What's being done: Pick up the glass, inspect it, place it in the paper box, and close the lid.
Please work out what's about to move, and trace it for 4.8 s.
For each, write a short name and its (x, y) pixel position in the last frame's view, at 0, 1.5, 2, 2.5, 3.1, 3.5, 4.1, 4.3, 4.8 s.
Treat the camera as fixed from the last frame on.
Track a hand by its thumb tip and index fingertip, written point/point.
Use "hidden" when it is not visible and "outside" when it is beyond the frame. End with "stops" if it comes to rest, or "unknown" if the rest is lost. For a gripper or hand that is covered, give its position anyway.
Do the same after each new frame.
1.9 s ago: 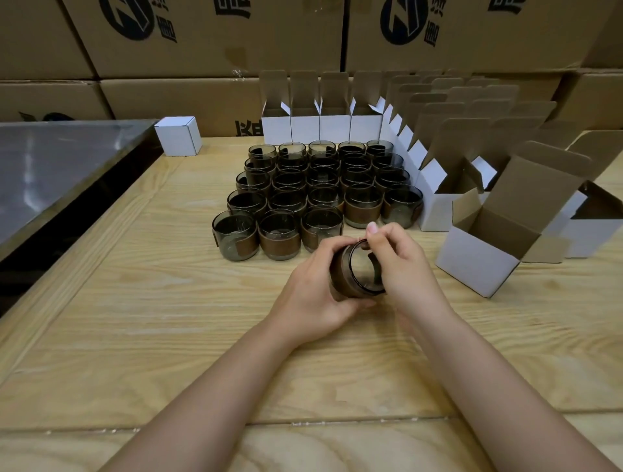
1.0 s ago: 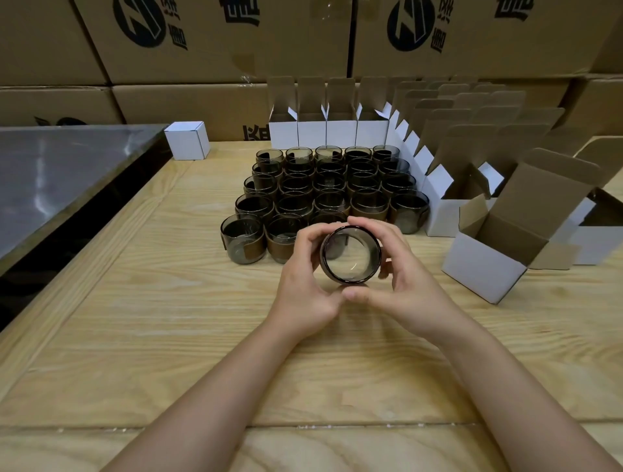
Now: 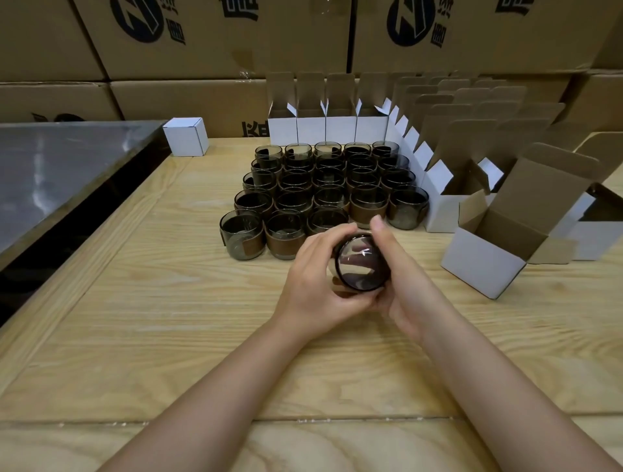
smoked glass with brown sleeve: (358, 263) (358, 256) (357, 252) (358, 235) (358, 228) (363, 215) (357, 214) (355, 219) (362, 220)
left hand: (374, 286)/(352, 226) (379, 278)/(354, 223) (372, 276)/(350, 216) (385, 279)/(338, 210) (323, 228)/(350, 227) (324, 222)/(333, 215) (345, 236)/(342, 222) (347, 241)/(328, 212) (358, 246)/(327, 210)
right hand: (367, 219)/(335, 244) (364, 229)/(353, 228) (327, 264)/(350, 218) (377, 221)/(351, 223) (360, 240)/(375, 208) (370, 222)/(379, 213) (385, 215)/(350, 216) (373, 222)/(371, 204) (382, 219)/(351, 218)

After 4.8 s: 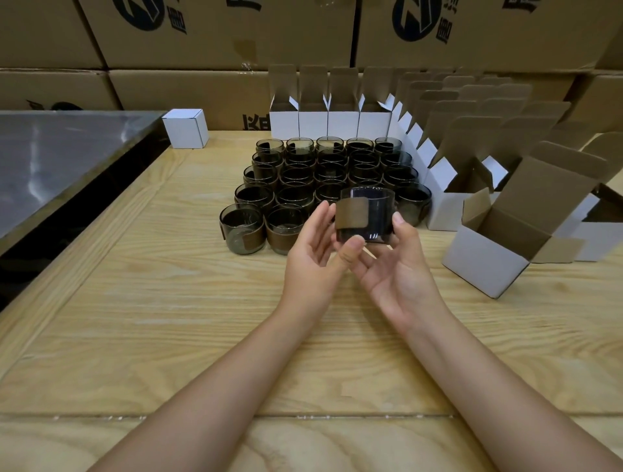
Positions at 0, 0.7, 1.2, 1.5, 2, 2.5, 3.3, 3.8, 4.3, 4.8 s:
smoked glass with brown sleeve: (365, 215) (355, 224) (357, 230) (358, 233) (406, 235) (429, 239) (361, 268) (390, 214) (385, 235) (383, 249)
small white paper box: (494, 248) (494, 248) (494, 248) (494, 248) (506, 249) (489, 238) (400, 255) (387, 264) (383, 269) (383, 270)
left hand: (361, 242)/(330, 204) (374, 250)/(331, 197) (373, 262)/(345, 216) (381, 262)/(341, 207) (399, 293)/(362, 212) (381, 277)/(377, 235) (384, 285)/(358, 215) (373, 279)/(358, 226) (367, 282)/(361, 228) (373, 282)/(361, 225)
right hand: (386, 214)/(353, 214) (361, 226)/(367, 206) (377, 221)/(333, 223) (379, 214)/(346, 218) (393, 221)/(411, 197) (408, 224)/(433, 200) (352, 251)/(355, 228) (403, 185)/(396, 181) (376, 244)/(375, 207) (372, 251)/(376, 256)

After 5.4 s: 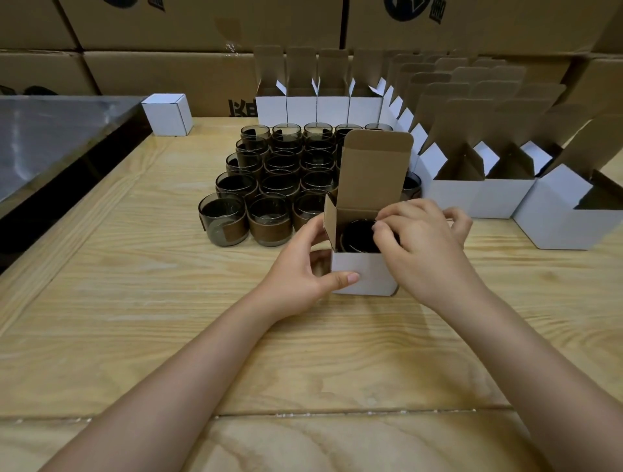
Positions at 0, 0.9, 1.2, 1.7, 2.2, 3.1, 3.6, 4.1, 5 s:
left hand: (359, 275)/(348, 217) (358, 273)/(335, 192) (350, 242)/(354, 202) (341, 231)/(364, 227) (339, 228)/(340, 230) (327, 230)/(333, 223) (340, 238)/(352, 222) (365, 267)/(357, 202) (347, 242)/(361, 220)
right hand: (379, 217)/(369, 236) (379, 226)/(369, 202) (381, 224)/(372, 202) (391, 197)/(372, 190) (383, 222)/(372, 220) (373, 241)/(361, 223) (378, 235)/(359, 221) (381, 234)/(361, 222) (381, 241)/(363, 224)

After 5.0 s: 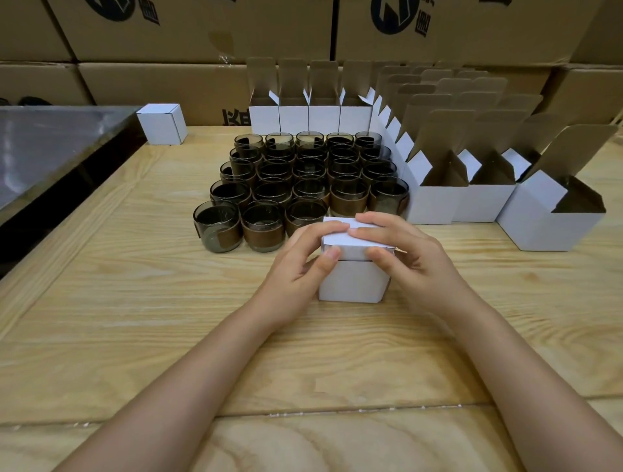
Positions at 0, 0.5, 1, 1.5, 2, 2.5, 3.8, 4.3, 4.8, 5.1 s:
small white paper box: (355, 263) (356, 262) (356, 262) (356, 262) (356, 261) (355, 261) (235, 293) (115, 238) (128, 189) (135, 165)
left hand: (337, 247)/(350, 226) (338, 252)/(349, 238) (339, 257)/(348, 242) (342, 256)/(354, 255) (345, 271)/(335, 244) (334, 272)/(328, 237) (275, 341)/(208, 279) (142, 261)/(74, 218) unknown
right hand: (369, 245)/(352, 230) (375, 257)/(369, 246) (380, 261)/(373, 251) (377, 268)/(367, 257) (389, 264)/(382, 255) (389, 269)/(382, 246) (273, 331)/(254, 279) (272, 303)/(259, 276) unknown

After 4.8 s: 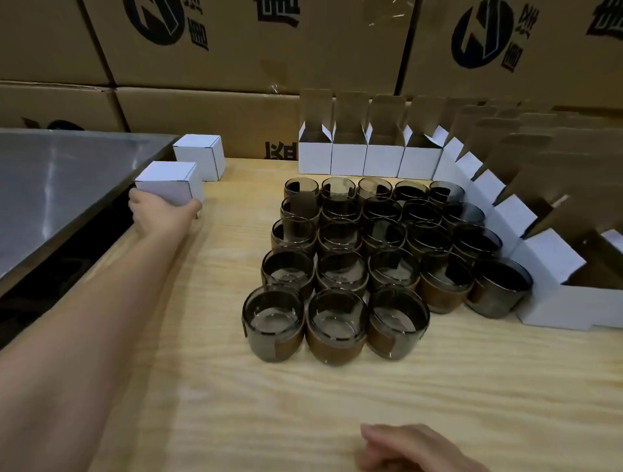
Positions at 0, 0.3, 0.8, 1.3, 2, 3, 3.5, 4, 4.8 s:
small white paper box: (158, 253) (168, 218) (181, 174) stops
smoked glass with brown sleeve: (396, 322) (396, 322) (396, 322) (396, 322) (396, 322) (433, 352) (433, 351) (439, 365) (417, 345)

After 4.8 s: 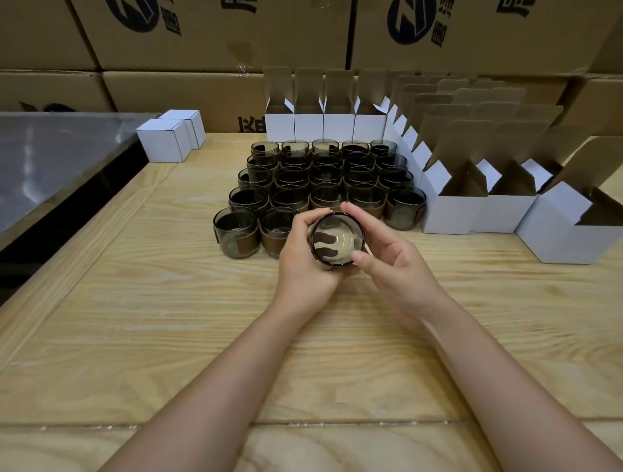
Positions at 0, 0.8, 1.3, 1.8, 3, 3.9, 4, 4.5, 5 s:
smoked glass with brown sleeve: (337, 240) (361, 242) (359, 253) (349, 244) (352, 244) (352, 240) (348, 235) (345, 229) (350, 222)
left hand: (360, 267)/(330, 213) (381, 274)/(356, 202) (371, 277)/(353, 217) (371, 269)/(349, 212) (360, 261)/(352, 213) (329, 218)/(358, 230) (323, 216)/(353, 227) (323, 211)/(345, 222) (326, 212)/(349, 220)
right hand: (346, 256)/(341, 210) (387, 215)/(351, 227) (357, 227)/(341, 241) (332, 276)/(340, 231) (328, 253)/(346, 227) (325, 269)/(353, 197) (322, 263)/(375, 192) (335, 247)/(367, 227) (361, 232)/(352, 224)

